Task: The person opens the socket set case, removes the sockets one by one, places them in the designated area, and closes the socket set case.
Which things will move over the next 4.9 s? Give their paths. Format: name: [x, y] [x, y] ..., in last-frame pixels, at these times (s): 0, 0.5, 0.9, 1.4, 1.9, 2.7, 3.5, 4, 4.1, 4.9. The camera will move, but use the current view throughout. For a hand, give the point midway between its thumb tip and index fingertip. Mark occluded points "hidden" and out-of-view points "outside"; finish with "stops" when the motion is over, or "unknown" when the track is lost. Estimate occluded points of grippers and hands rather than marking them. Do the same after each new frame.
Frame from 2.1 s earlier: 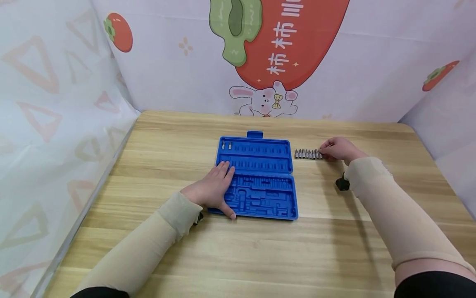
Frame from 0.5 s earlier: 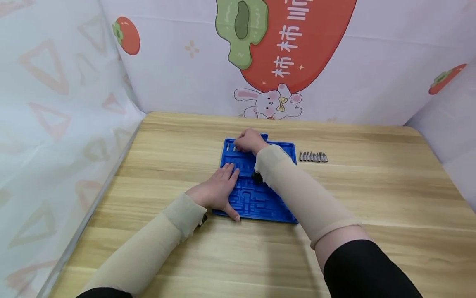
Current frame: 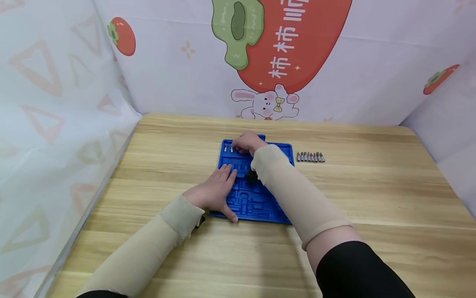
small silver bit socket: [232, 150] [232, 148] [235, 144] [267, 140] [307, 140] [328, 157] stops
right hand: [232, 145] [231, 145] [235, 139] [267, 134] [306, 135] [327, 152] [325, 155] [326, 155] [327, 154] [245, 134]

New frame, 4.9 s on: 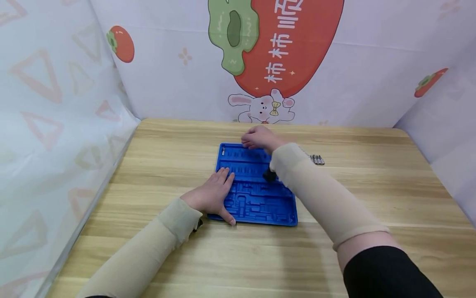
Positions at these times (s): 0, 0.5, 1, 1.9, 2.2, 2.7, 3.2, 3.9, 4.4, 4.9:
small silver bit socket: [223, 152] [223, 152] [223, 152] [223, 152] [223, 151] [224, 151] [223, 148] [281, 139] [310, 140] [328, 156]
right hand: [242, 138] [224, 143] [224, 142] [221, 154] [223, 149] [223, 150] [224, 145] [281, 134] [310, 136] [328, 153]

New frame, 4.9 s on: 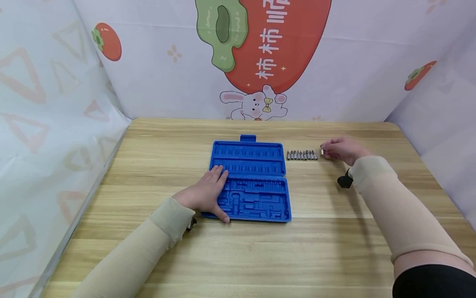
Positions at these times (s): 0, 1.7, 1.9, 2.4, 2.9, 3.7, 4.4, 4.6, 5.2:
blue plastic socket set case: [247, 180] [247, 180] [247, 180] [244, 173] [241, 171] [241, 163] [244, 171] stops

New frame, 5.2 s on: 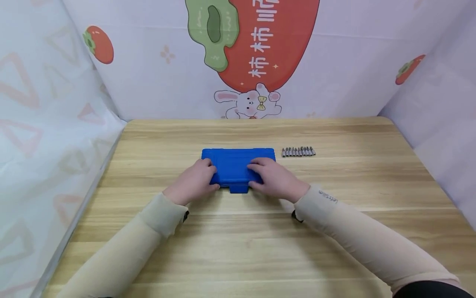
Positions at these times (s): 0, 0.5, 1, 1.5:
left hand: [217, 182] [233, 180] [236, 174] [236, 173]

